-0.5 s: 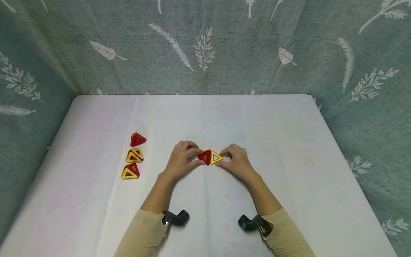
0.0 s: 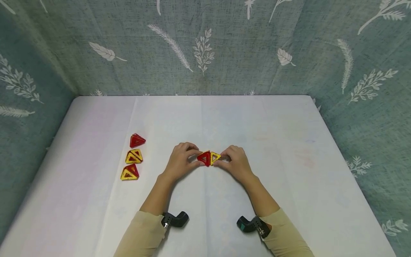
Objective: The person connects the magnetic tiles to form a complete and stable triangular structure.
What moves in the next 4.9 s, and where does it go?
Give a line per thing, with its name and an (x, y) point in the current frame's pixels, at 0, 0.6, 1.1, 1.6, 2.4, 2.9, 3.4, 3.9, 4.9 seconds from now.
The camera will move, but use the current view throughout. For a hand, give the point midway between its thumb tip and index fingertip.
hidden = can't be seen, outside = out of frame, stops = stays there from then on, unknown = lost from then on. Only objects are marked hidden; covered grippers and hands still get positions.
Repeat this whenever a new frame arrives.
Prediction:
right hand: (212, 161) (206, 158) (206, 159) (206, 159) (205, 157) (206, 157) stops

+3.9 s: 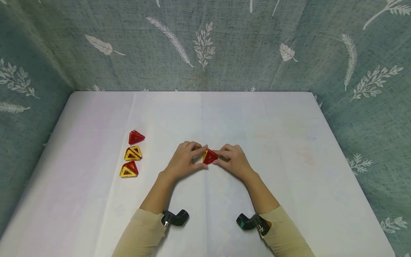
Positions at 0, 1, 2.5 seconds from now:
red and yellow magnetic tile pyramid: (209, 156) (208, 155) (178, 139)
left hand: (202, 155) (200, 154) (170, 141)
right hand: (208, 157) (208, 156) (179, 142)

